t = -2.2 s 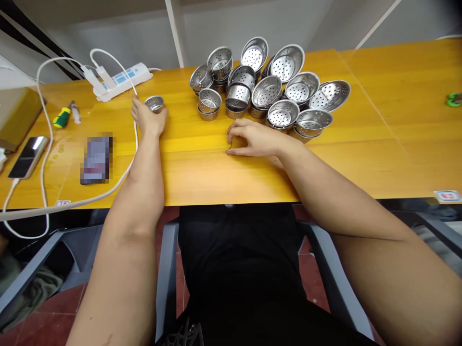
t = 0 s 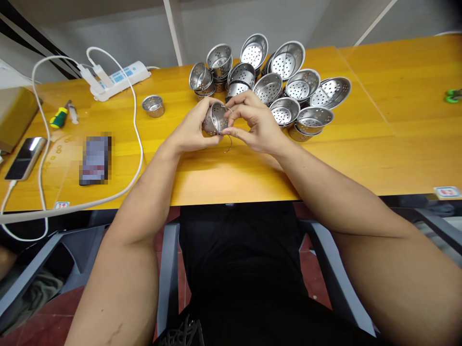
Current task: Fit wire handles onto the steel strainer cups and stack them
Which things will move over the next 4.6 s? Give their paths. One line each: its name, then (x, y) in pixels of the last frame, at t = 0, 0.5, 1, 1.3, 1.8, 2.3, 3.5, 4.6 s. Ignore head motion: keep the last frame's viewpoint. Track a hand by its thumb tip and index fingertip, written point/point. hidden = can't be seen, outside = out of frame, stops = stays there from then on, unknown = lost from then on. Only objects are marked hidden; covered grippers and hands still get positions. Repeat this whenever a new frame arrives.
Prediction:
small steel strainer cup: (215, 119) (147, 89) (148, 98) (151, 101) stops
small steel strainer cup: (204, 116) (204, 116) (204, 116) (202, 116) (219, 121) (219, 120) (144, 94) (144, 92)
left hand: (228, 144)/(223, 110) (171, 91)/(152, 84) (206, 124)/(187, 93) (212, 133)/(195, 103) (222, 139)/(224, 111) (228, 140)/(225, 112) (201, 103)/(187, 86) (220, 126)/(216, 103)
right hand: (215, 137)/(219, 126) (223, 139)/(225, 132) (226, 147)/(229, 141) (227, 149)/(230, 143) (220, 135)/(216, 132) (217, 137)/(225, 128) (225, 147)/(227, 141) (227, 116)/(234, 83)

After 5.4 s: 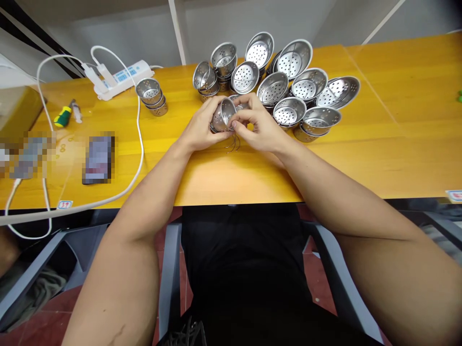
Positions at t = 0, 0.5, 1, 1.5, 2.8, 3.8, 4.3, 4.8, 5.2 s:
small steel strainer cup: (224, 115) (225, 116) (225, 117) (220, 117) (177, 76) (149, 81) (134, 84) stops
small steel strainer cup: hidden hidden hidden (237, 103) (230, 112) (230, 114) (234, 110) (230, 108) (225, 113)
left hand: (234, 137)/(231, 103) (229, 133)/(233, 102) (227, 131)/(233, 101) (231, 137)/(224, 105) (189, 94)/(163, 60) unknown
right hand: (226, 128)/(226, 126) (226, 127)/(233, 121) (227, 129)/(237, 124) (231, 123)/(236, 115) (225, 132)/(226, 100) (228, 134)/(229, 101) (229, 130)/(233, 98) (222, 130)/(222, 110) (221, 131)/(225, 121)

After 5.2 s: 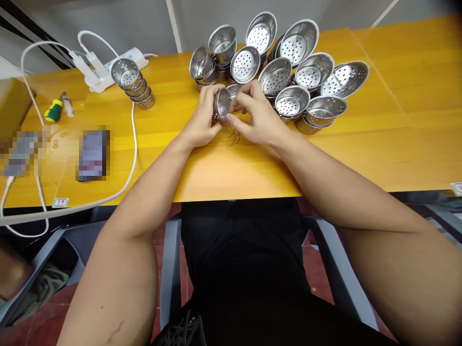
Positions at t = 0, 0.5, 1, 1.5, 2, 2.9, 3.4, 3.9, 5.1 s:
small steel strainer cup: (223, 104) (225, 101) (204, 101) (170, 93) (166, 95) stops
small steel strainer cup: hidden hidden (234, 95) (234, 95) (233, 102) (221, 105) (168, 79) hidden (166, 85)
small steel strainer cup: hidden hidden hidden (207, 89) (207, 89) (207, 89) (207, 89) (207, 89) (208, 99)
left hand: (225, 125)/(224, 88) (231, 125)/(227, 91) (215, 125)/(207, 90) (186, 107)/(166, 83) (208, 108)/(193, 74) (230, 127)/(227, 93) (186, 87)/(163, 71) unknown
right hand: (219, 124)/(224, 112) (218, 125)/(221, 110) (230, 121)/(231, 115) (226, 139)/(231, 131) (227, 118)/(225, 113) (222, 121)/(227, 114) (226, 131)/(232, 123) (226, 138)/(230, 129) (200, 83)/(208, 84)

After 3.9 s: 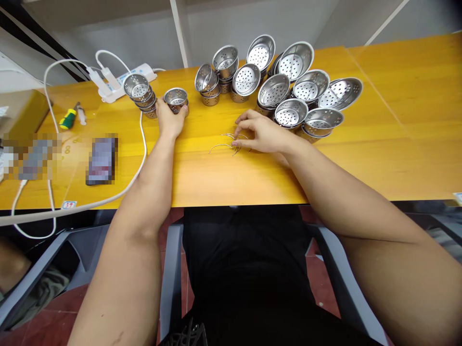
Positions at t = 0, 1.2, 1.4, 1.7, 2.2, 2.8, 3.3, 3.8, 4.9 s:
small steel strainer cup: (206, 78) (209, 76) (215, 74) (219, 96) (220, 107) (220, 111) (214, 103) (211, 97) (173, 90)
small steel strainer cup: (209, 91) (210, 98) (207, 96) (209, 109) (208, 115) (207, 117) (203, 113) (217, 115) (219, 113)
small steel strainer cup: (211, 100) (212, 110) (208, 105) (205, 117) (202, 121) (201, 121) (198, 116) hidden (211, 102)
right hand: (229, 146)/(233, 138) (205, 96)/(212, 97) (217, 99)/(217, 101) (216, 128)/(220, 116) (225, 123)/(225, 118) (230, 124)/(234, 115) (221, 139)/(226, 122) (211, 136)/(220, 106) (218, 129)/(222, 127)

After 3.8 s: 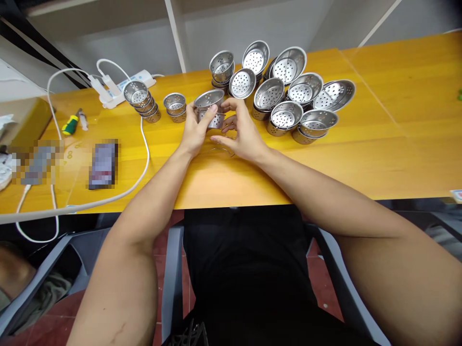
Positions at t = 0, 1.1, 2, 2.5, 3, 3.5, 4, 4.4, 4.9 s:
small steel strainer cup: (208, 102) (172, 96) (171, 101) stops
small steel strainer cup: (214, 118) (215, 117) (213, 120) (215, 119) (166, 83) (167, 90) stops
small steel strainer cup: hidden (207, 107) (207, 107) (207, 107) (207, 107) (207, 107) (210, 108) (220, 119) (221, 117)
left hand: (210, 107)/(206, 102) (182, 100)/(166, 90) (226, 142)/(218, 109) (229, 141)/(218, 109) (177, 90)/(155, 76) (177, 94)/(173, 89) (217, 128)/(213, 112) (233, 133)/(221, 93) (233, 134)/(226, 104)
right hand: (209, 139)/(218, 110) (216, 132)/(220, 130) (215, 136)/(220, 129) (221, 127)/(228, 122) (218, 133)/(223, 128) (217, 135)/(223, 130) (221, 147)/(225, 141) (218, 134)/(215, 126) (218, 131)/(228, 125)

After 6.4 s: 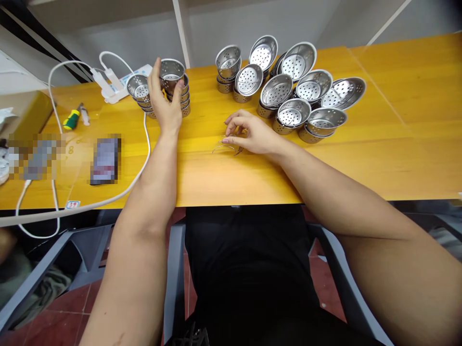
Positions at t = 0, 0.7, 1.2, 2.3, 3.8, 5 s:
small steel strainer cup: (277, 90) (277, 90) (277, 88) (229, 106) (224, 120) (230, 112)
small steel strainer cup: hidden hidden hidden (215, 113) (206, 120) (199, 106)
left hand: (192, 88)/(186, 70) (182, 87)/(157, 64) (220, 105)/(216, 84) (226, 118)/(223, 101) (220, 133)/(219, 117) (214, 108)/(203, 99)
right hand: (219, 146)/(226, 138) (223, 148)/(229, 141) (250, 116)/(257, 102) (226, 127)/(224, 126) (234, 127)/(236, 123) (228, 122)/(233, 120)

